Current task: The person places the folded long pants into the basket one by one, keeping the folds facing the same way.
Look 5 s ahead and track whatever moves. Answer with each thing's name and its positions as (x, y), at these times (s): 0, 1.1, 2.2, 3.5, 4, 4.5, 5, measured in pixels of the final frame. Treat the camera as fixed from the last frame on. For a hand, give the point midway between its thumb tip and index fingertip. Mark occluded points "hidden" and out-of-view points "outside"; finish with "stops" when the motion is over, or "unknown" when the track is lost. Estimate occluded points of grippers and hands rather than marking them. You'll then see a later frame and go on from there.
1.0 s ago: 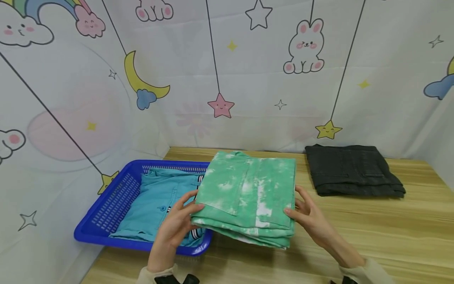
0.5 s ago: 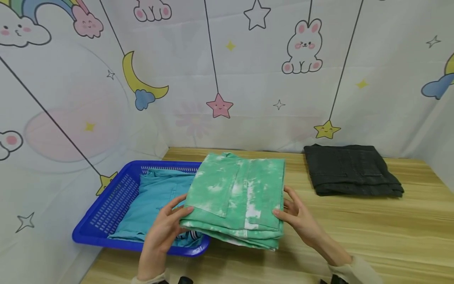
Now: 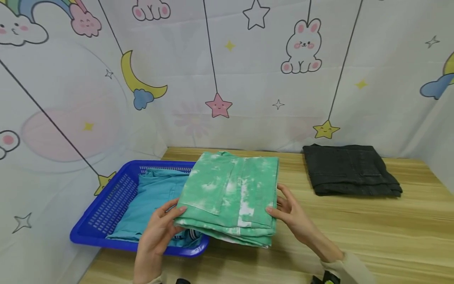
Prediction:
folded green tie-dye pants: (231, 196) (215, 194) (195, 191) (182, 190) (178, 189) (171, 191) (166, 194)
left hand: (181, 201) (165, 197) (146, 198) (135, 199) (131, 199) (124, 201) (119, 206)
right hand: (265, 193) (247, 190) (226, 187) (214, 187) (210, 187) (203, 189) (201, 192)

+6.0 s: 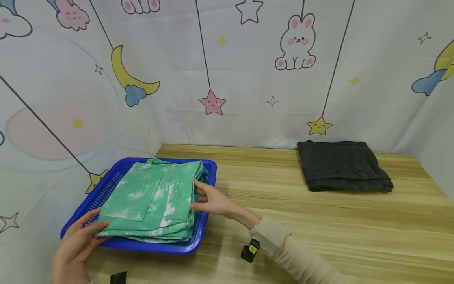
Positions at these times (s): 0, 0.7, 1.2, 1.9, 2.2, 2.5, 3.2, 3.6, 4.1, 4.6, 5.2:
left hand: (105, 214) (107, 213) (108, 210) (106, 208) (99, 203) (105, 195) (125, 197) (129, 200) (133, 205) (135, 207) (126, 213)
right hand: (188, 190) (184, 192) (183, 193) (186, 189) (188, 185) (188, 184) (183, 189) (183, 191) (183, 194) (182, 196) (176, 216)

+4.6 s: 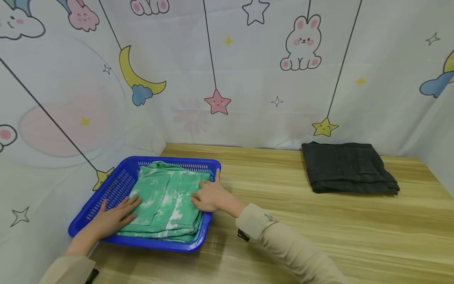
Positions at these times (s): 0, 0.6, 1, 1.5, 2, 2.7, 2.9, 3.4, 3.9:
left hand: (140, 205) (132, 211) (128, 218) (131, 218) (132, 218) (134, 175) (142, 173) (150, 173) (152, 175)
right hand: (187, 195) (181, 214) (179, 228) (181, 231) (182, 235) (181, 229) (180, 226) (182, 230) (182, 230)

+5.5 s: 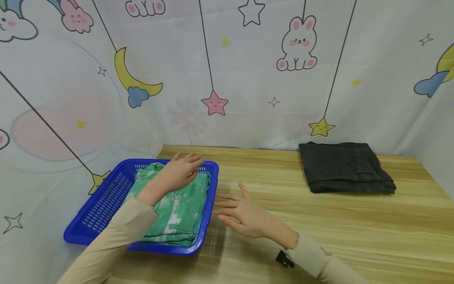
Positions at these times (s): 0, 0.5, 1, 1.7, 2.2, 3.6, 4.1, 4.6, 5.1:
left hand: (200, 166) (208, 168) (219, 167) (229, 164) (235, 162) (256, 161) (263, 162) (269, 164) (273, 167)
right hand: (213, 212) (219, 212) (231, 205) (249, 195) (258, 194) (288, 183) (301, 181) (310, 179) (318, 181)

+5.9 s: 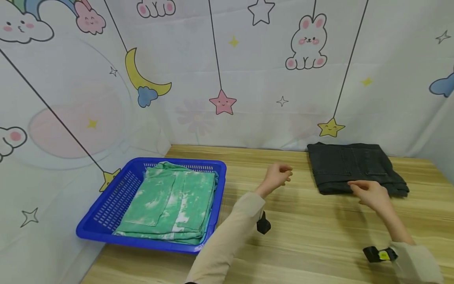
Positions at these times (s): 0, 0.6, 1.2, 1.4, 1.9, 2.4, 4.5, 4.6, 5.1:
left hand: (287, 170) (291, 174) (292, 178) (292, 178) (295, 180) (300, 179) (303, 175) stops
right hand: (343, 183) (348, 183) (355, 181) (360, 181) (371, 181) unknown

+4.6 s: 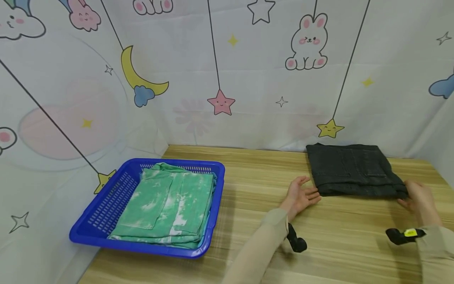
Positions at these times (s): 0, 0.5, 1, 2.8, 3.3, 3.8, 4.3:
folded black pants: (354, 170) (354, 171) (352, 173) (341, 177) (337, 178) (333, 178) (327, 180)
left hand: (303, 176) (304, 176) (301, 174) (290, 176) (287, 179) (284, 181) (280, 185)

